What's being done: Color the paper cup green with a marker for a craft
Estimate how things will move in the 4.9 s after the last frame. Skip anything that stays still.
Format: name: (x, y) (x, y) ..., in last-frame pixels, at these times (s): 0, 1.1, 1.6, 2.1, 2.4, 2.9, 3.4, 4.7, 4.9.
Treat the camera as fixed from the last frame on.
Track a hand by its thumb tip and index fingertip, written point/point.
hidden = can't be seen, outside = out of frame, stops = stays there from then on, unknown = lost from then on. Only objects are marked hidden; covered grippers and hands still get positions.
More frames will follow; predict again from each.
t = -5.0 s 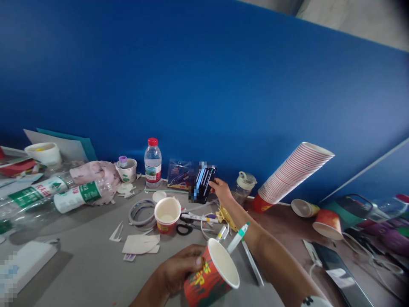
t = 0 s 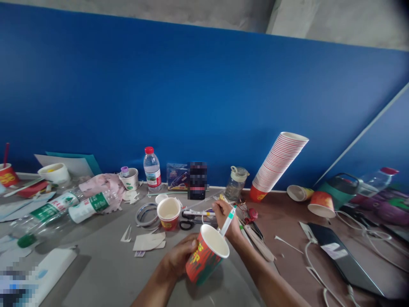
red paper cup with green coloring: (206, 255) (201, 246) (203, 238) (206, 235) (205, 236) (195, 226) stops
white marker with green tip: (228, 222) (217, 207) (235, 210) (223, 223) (221, 220) (232, 219) (227, 225) stops
left hand: (196, 244)/(210, 245) (190, 233)/(206, 236) (196, 232)/(205, 226) (200, 229)/(205, 223) (202, 232)/(206, 222) (187, 213)/(200, 214) (187, 213)/(195, 212) stops
right hand: (213, 203)/(214, 211) (218, 228)/(208, 215) (228, 207)/(228, 206) (219, 220)/(214, 213) (216, 218)/(213, 214) (229, 217)/(224, 215) (221, 214)/(215, 219) (215, 219)/(212, 227) (214, 218)/(212, 224)

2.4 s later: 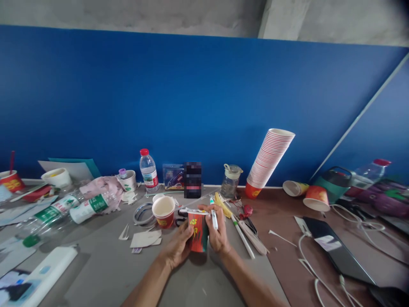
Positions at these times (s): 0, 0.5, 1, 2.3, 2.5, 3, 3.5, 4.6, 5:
red paper cup with green coloring: (197, 231) (189, 223) stops
white marker with green tip: (213, 216) (222, 215) (219, 220) (217, 223) (217, 221) (218, 219) (217, 222) stops
left hand: (195, 227)/(200, 218) (181, 210)/(195, 212) stops
right hand: (209, 214)/(206, 211) (219, 213)/(215, 211) (212, 210)/(208, 215) (207, 215)/(205, 223) (206, 214)/(204, 221) (208, 212)/(206, 219) (205, 214)/(206, 224) (202, 217)/(205, 229) (204, 216)/(207, 228)

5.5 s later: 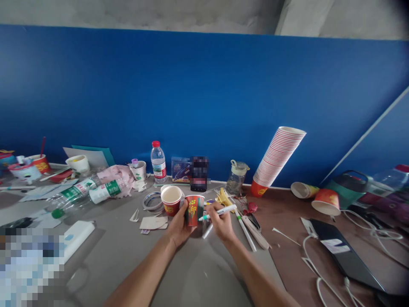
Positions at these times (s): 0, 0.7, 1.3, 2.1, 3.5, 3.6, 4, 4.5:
white marker with green tip: (218, 212) (218, 212) (217, 212) (220, 208) (224, 205) stops
right hand: (208, 206)/(210, 217) (208, 204)/(209, 215) (207, 204)/(210, 215) (211, 201)/(210, 210) (214, 198)/(213, 203) stops

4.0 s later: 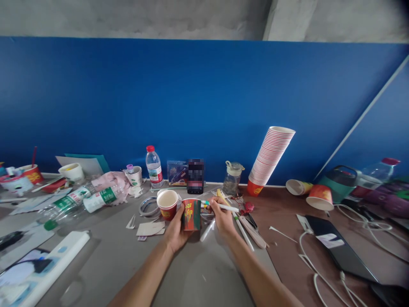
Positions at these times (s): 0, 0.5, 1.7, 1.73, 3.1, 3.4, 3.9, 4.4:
right hand: (211, 201)/(210, 206) (211, 200)/(210, 206) (207, 203)/(209, 209) (207, 203)/(208, 210) (205, 211)/(206, 218) (208, 206)/(207, 209) (209, 203)/(208, 206) (210, 202)/(209, 207)

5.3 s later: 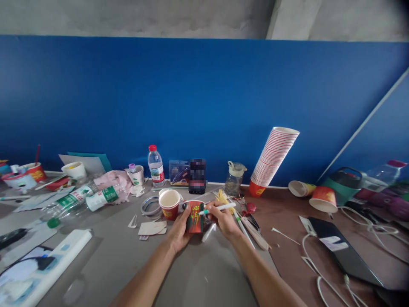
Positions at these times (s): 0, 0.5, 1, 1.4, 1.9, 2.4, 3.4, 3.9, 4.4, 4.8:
white marker with green tip: (218, 208) (220, 208) (220, 206) (216, 213) (217, 210) (218, 211) (215, 213) (219, 210) (214, 215) (217, 210)
right hand: (209, 204)/(210, 209) (209, 205)/(210, 211) (210, 205)/(209, 210) (208, 209)/(209, 216) stops

